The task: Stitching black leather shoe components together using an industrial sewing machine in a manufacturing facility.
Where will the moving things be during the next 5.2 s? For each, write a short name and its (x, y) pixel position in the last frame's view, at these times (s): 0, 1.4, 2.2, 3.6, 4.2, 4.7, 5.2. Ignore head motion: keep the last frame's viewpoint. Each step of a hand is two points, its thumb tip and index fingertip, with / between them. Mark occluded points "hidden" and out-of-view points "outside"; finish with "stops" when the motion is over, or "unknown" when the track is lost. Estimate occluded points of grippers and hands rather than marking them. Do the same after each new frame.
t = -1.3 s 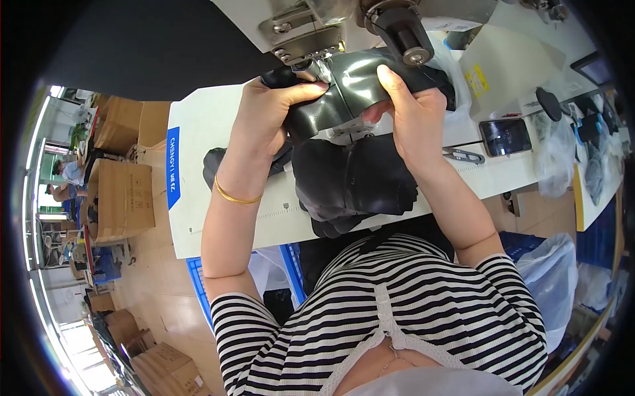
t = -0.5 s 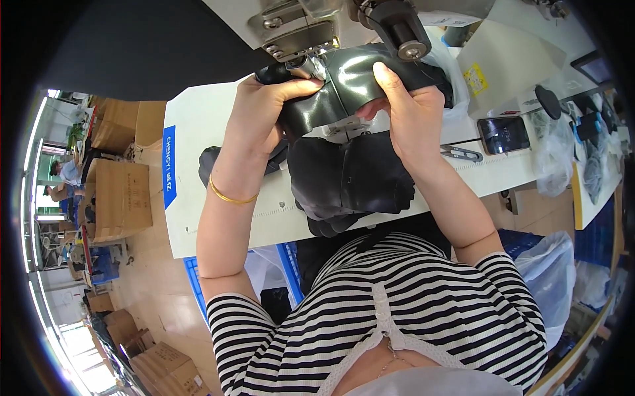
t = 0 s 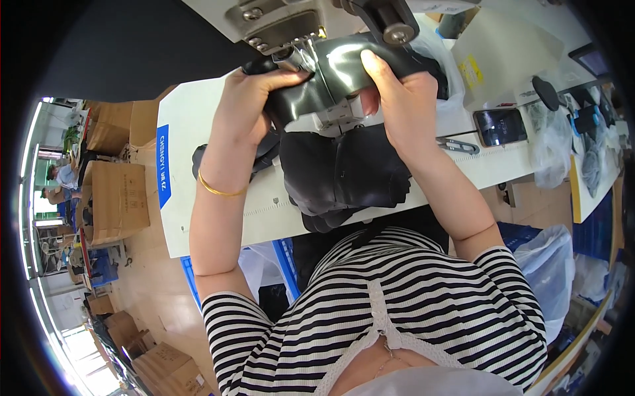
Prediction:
black leather shoe upper: (335, 75) (339, 141) (336, 143) (334, 147) (334, 146) (326, 119) (326, 85)
left hand: (296, 76)/(294, 67) (314, 157)/(315, 132) (330, 154)/(323, 133) (328, 158)/(318, 139) (325, 154)/(318, 139) (308, 127)/(305, 111) (304, 76)/(300, 72)
right hand: (373, 57)/(357, 71) (350, 152)/(346, 130) (348, 157)/(344, 134) (344, 159)/(341, 140) (344, 157)/(339, 138) (382, 103)/(373, 101) (377, 54)/(366, 56)

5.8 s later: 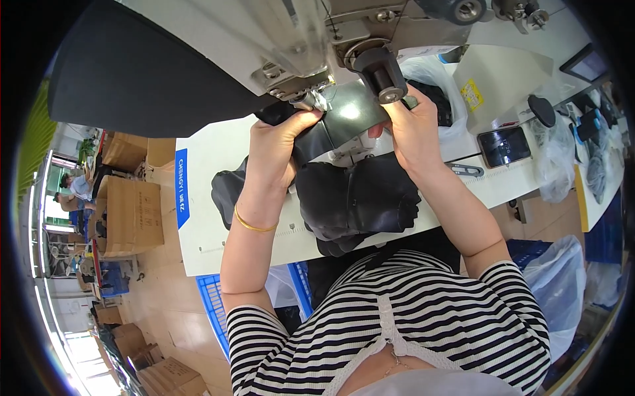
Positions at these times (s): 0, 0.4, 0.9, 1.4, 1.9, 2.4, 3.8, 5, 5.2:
black leather shoe upper: (337, 119) (337, 119) (335, 120) (335, 121) (337, 114) (337, 123) (254, 174) (251, 180) (251, 180)
left hand: (315, 113)/(311, 106) (316, 112)/(311, 107) (315, 112)/(311, 106) (315, 112)/(311, 106) (308, 109)/(310, 102) (299, 117)/(299, 106) (236, 186)/(222, 177) (326, 196)/(310, 195) (321, 202)/(312, 201)
right hand: (379, 88)/(370, 90) (380, 89)/(369, 90) (377, 89)/(368, 90) (378, 88)/(369, 90) (374, 85)/(368, 85) (381, 104)/(373, 107) (369, 198)/(373, 165) (358, 193)/(355, 177) (358, 196)/(351, 176)

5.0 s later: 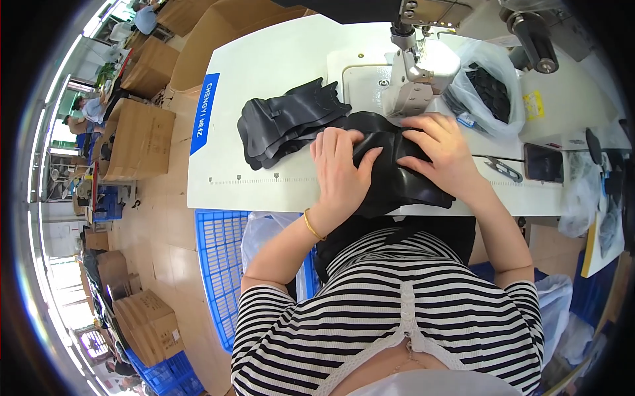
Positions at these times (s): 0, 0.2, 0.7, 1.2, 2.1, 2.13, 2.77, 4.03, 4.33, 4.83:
black leather shoe upper: (395, 161) (388, 162) (396, 170) (396, 164) (396, 164) (394, 163) (407, 159) (412, 159) (411, 157) (414, 150)
small black leather strip: hidden hidden hidden (488, 98) (413, 153) (413, 153) hidden hidden hidden hidden
left hand: (373, 150)/(358, 143) (370, 153)/(364, 149) (404, 175)/(405, 150) (399, 153)/(396, 143) (400, 167)/(399, 153) (397, 164)/(395, 150) (411, 159)/(404, 141) (417, 165)/(411, 141) (417, 164)/(410, 139) (407, 155)/(404, 132)
right hand: (410, 155)/(413, 138) (408, 159)/(410, 135) (419, 151)/(423, 140) (488, 96)/(492, 97) (419, 160)/(425, 162) (423, 165)/(432, 172) (434, 168)/(431, 151) unknown

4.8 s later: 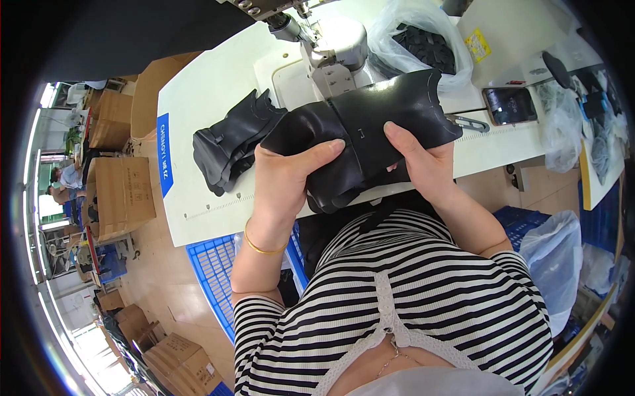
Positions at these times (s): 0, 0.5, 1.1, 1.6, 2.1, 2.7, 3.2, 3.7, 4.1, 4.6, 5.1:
black leather shoe upper: (357, 134) (343, 100) (326, 56) (324, 55) (325, 57) (319, 53) (318, 54) (342, 99) (347, 109) (346, 112) (348, 115)
small black leather strip: hidden hidden hidden hidden hidden hidden hidden (325, 110) (343, 118) stops
left hand: (338, 145)/(329, 121) (322, 113)/(316, 90) (304, 46)/(298, 38) (301, 49)/(298, 37) unknown
right hand: (392, 127)/(385, 115) (382, 95)/(377, 91) (364, 24)/(360, 37) (365, 24)/(355, 32) (364, 26)/(355, 32) (361, 20)/(353, 31) (361, 22)/(353, 28) (360, 106)/(358, 87) (355, 119)/(354, 110) (351, 126)/(349, 107) (354, 125)/(354, 105)

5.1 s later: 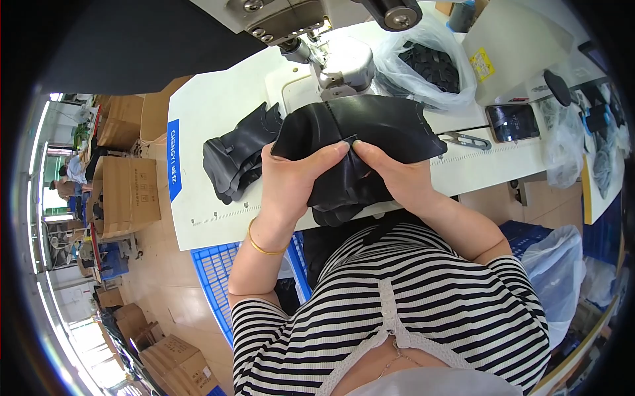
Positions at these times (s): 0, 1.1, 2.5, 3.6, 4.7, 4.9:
black leather shoe upper: (353, 135) (358, 132) (334, 77) (330, 75) (331, 73) (328, 70)
small black leather strip: (349, 141) (355, 137) (322, 74) hidden hidden hidden
left hand: (342, 146)/(335, 122) (345, 142)/(339, 115) (312, 80)/(306, 67) (307, 70)/(305, 57) stops
right hand: (359, 145)/(360, 125) (363, 142)/(364, 127) (378, 59)/(371, 62) (375, 49)/(367, 52) stops

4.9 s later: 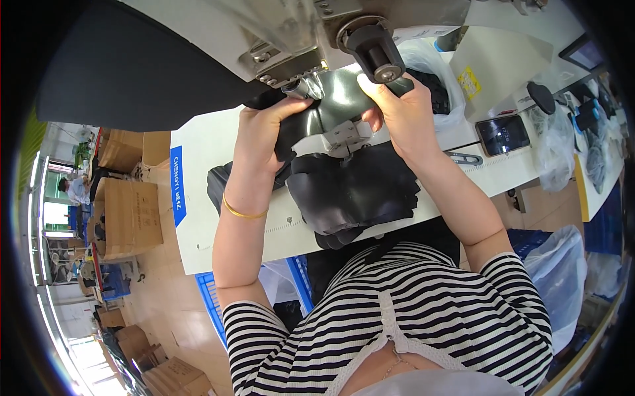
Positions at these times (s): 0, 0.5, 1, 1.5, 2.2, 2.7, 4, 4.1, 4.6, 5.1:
black leather shoe upper: (325, 104) (329, 102) (329, 150) (315, 164) (247, 174) stops
black leather shoe upper: (351, 188) (351, 188) (351, 188) (351, 188) (351, 188) (329, 198) (337, 201) (337, 201) (342, 200) (345, 205)
small black leather strip: hidden hidden (326, 156) (310, 171) (241, 180) (234, 177) hidden hidden hidden hidden
small black leather strip: hidden hidden hidden hidden hidden hidden (358, 199) (343, 199) (341, 199) hidden
left hand: (303, 100)/(302, 90) (282, 92)/(291, 87) (279, 150)/(281, 139) (265, 159)/(273, 152) (209, 167)/(207, 166) (319, 195)/(300, 176) (303, 196)/(311, 195) (309, 194)/(316, 192) (334, 200)/(332, 193) (339, 209)/(324, 184)
right hand: (367, 77)/(361, 80) (367, 78)/(363, 82) (375, 141)/(374, 146) (357, 162)/(355, 165) (357, 193)/(358, 162) (360, 190)/(358, 171) (366, 192)/(367, 196) (351, 199)/(353, 202) (348, 198)/(350, 195) (374, 232)/(358, 223)

